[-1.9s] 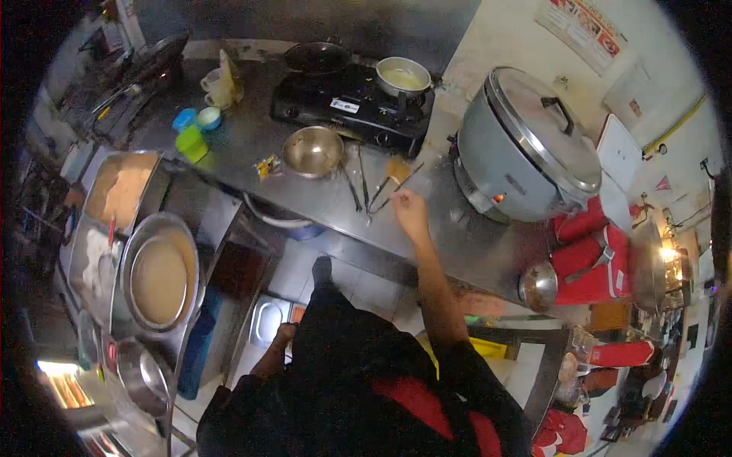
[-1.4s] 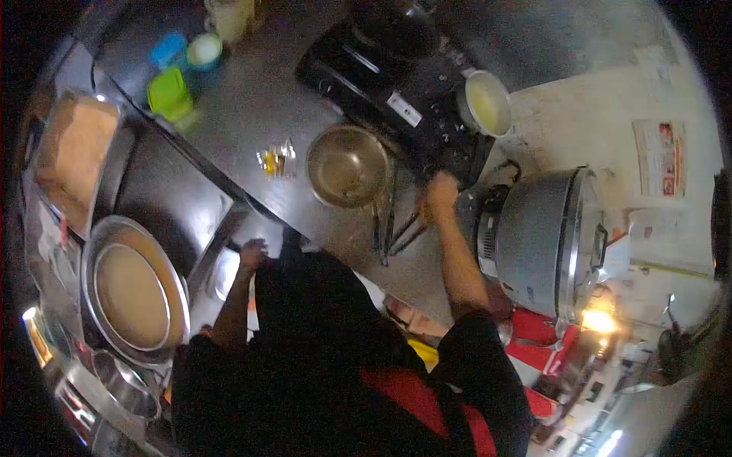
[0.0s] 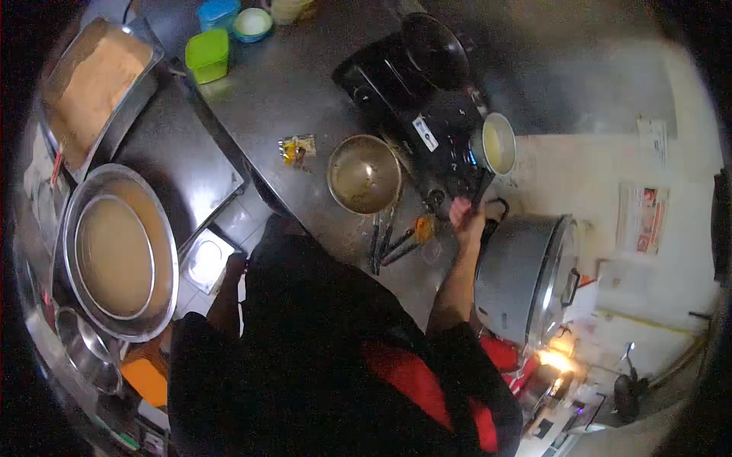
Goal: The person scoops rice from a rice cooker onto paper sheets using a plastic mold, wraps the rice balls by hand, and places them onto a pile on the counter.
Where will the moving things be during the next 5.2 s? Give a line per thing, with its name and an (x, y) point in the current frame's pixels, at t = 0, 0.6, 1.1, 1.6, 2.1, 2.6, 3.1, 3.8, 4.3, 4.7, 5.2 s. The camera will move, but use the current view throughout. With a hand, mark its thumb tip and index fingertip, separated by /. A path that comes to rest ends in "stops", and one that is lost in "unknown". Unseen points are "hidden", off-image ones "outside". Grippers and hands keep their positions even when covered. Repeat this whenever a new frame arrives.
small saucepan with black handle: (495, 144) (503, 154) (511, 167) hidden hidden hidden hidden hidden hidden hidden hidden
left hand: (247, 256)/(247, 258) (240, 236)/(240, 235) (268, 246)/(265, 243) (323, 396)/(322, 393) (295, 406)/(296, 403) outside outside outside outside outside unknown
right hand: (471, 199)/(463, 198) (489, 201)/(482, 202) (345, 353)/(344, 350) (281, 451)/(277, 448) outside (213, 453)/(210, 445) outside outside unknown

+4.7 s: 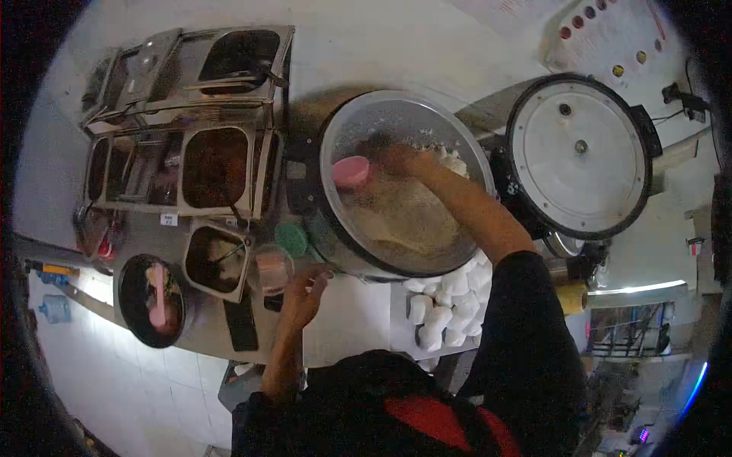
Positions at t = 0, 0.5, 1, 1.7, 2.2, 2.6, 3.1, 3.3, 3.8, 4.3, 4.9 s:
pink plastic rice mold scoop: (360, 170) (394, 161) (345, 142) (330, 157) (324, 159) (327, 159) (337, 147) (366, 169) (372, 164) (342, 169) (325, 168)
white rice paddle: (383, 232) (383, 232) (367, 222) hidden hidden hidden (403, 216) (464, 171) (504, 145) (440, 180) (453, 164)
portion of cooked rice: hidden hidden hidden hidden hidden hidden (396, 221) (447, 168) (429, 161) (407, 173) (370, 150)
left hand: (322, 276)/(324, 272) (342, 191)/(343, 172) (345, 137)/(332, 124) (326, 155)/(320, 140) (318, 153)/(315, 142) (325, 154)/(318, 139) (338, 141)/(333, 135) (371, 159)/(363, 157) (378, 170)/(368, 171) (340, 179)/(339, 178) (310, 170)/(307, 171)
right hand: (390, 160)/(387, 156) (428, 161)/(423, 142) (396, 238)/(391, 221) (388, 190)/(390, 187) (379, 168)/(371, 164) (385, 216)/(365, 215) (429, 212)/(419, 206) (480, 171)/(468, 162) (493, 161)/(497, 136) (456, 190)/(447, 168) (385, 224)/(372, 214)

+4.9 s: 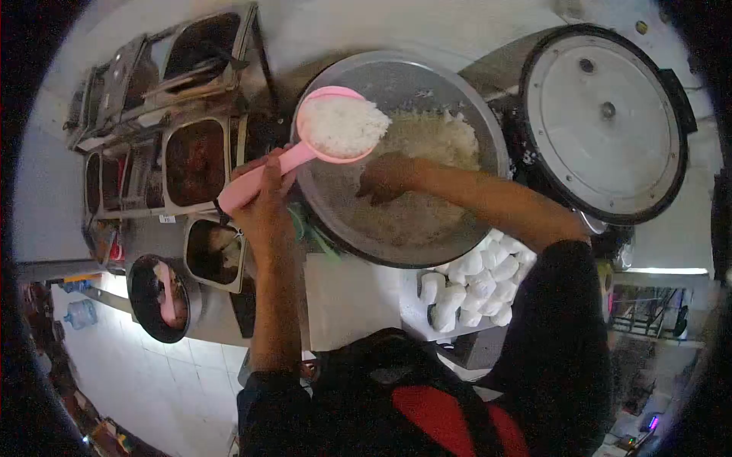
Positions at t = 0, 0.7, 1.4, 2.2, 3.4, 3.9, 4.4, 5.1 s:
pink plastic rice mold scoop: (309, 146) (323, 146) (316, 156) (321, 177) (383, 214) (376, 179) stops
white rice paddle: (427, 125) (445, 101) (355, 171) hidden hidden hidden hidden hidden
portion of cooked rice: (341, 125) (364, 145) (345, 165) (359, 210) hidden hidden hidden hidden
left hand: (271, 159)/(270, 158) (289, 179)/(292, 180) (294, 214)/(291, 212) (300, 282)/(300, 267) (347, 350)/(342, 334) (344, 344)/(340, 342) stops
right hand: (379, 203)/(366, 192) (486, 141)/(473, 101) (395, 210)/(383, 185) (478, 249)/(463, 235) (389, 321)/(418, 294) (375, 346)/(373, 338) (380, 347)/(382, 342) (380, 341)/(389, 336)

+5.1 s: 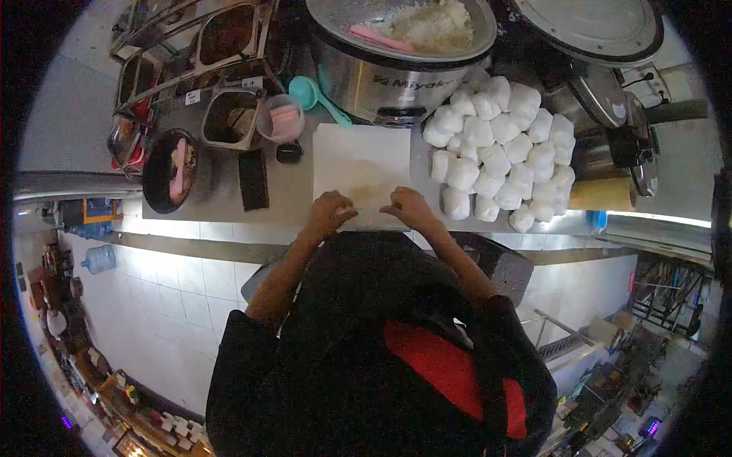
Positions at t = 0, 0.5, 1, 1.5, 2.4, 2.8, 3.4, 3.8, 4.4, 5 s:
white wrapping paper sheet: (363, 177) (360, 181) (358, 179) (357, 192) (361, 212) (359, 208) (359, 206) (358, 193) stops
left hand: (351, 212)/(347, 209) (324, 228)/(323, 223) (313, 196)/(310, 199) (376, 234)/(371, 214) (359, 224)/(360, 205) (336, 212)/(337, 200) (355, 207)/(347, 183) (319, 172)/(315, 170) (317, 189)/(306, 178) (381, 162)/(385, 159)
right hand: (385, 211)/(396, 206) (401, 222)/(398, 216) (391, 185)/(398, 186) (366, 168)/(371, 140) (383, 216)/(375, 201) (386, 202)/(388, 191) (370, 201)/(368, 184) (394, 164)/(398, 160) (385, 163)/(397, 156) (384, 165)/(395, 162)

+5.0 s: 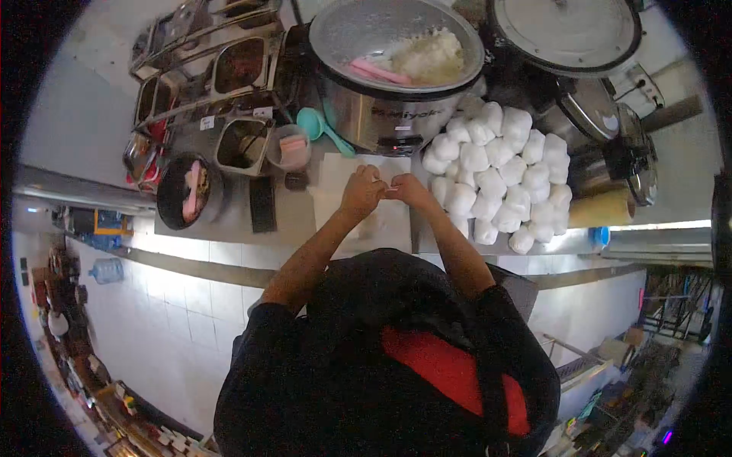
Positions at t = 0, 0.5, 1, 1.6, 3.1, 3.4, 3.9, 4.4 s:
white wrapping paper sheet: (361, 217) (372, 206) (362, 213) (358, 223) (359, 214) (357, 219) stops
left hand: (381, 189)/(384, 186) (380, 193)/(381, 185) (343, 195)/(341, 185) (320, 199)/(314, 199) (324, 191)/(320, 188) (330, 214)/(325, 206) (330, 232)/(325, 220) (363, 243)/(359, 230)
right hand: (385, 192)/(396, 190) (398, 173)/(404, 172) (391, 193)/(393, 182) (361, 191)/(365, 185) (370, 188)/(371, 178) (367, 192)/(369, 185) (375, 197)/(372, 186) (363, 189)/(358, 180)

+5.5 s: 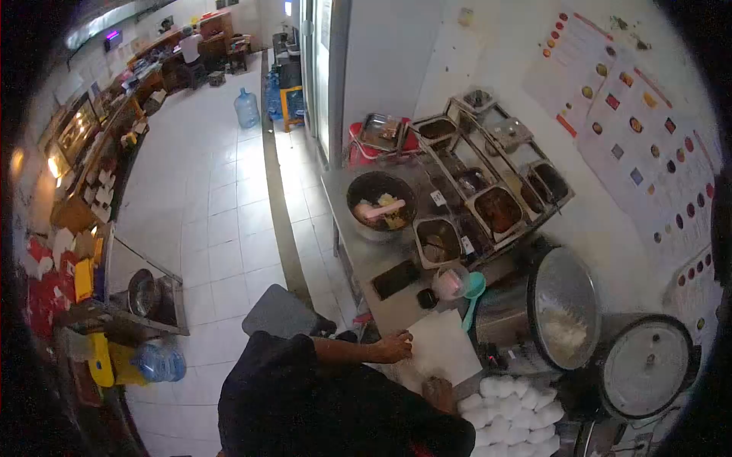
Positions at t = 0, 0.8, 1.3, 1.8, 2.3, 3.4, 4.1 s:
pink plastic rice mold scoop: (536, 312) (536, 312) (536, 312) (536, 312) (536, 312) (536, 312) (534, 297)
white wrapping paper sheet: (414, 371) (415, 363) (415, 369) (431, 355) (470, 399) hidden hidden
left hand: (403, 355)/(410, 353) (417, 347)/(421, 340) (413, 361)/(412, 355) (429, 364)/(434, 356) (478, 396)/(478, 394) (458, 380)/(457, 380) (521, 271)/(518, 268)
right hand: (427, 386)/(430, 381) (429, 379)/(441, 372) (429, 366)/(432, 362) (449, 366)/(449, 357) (466, 409)/(476, 400) (547, 374)/(554, 370) (543, 315)/(547, 315)

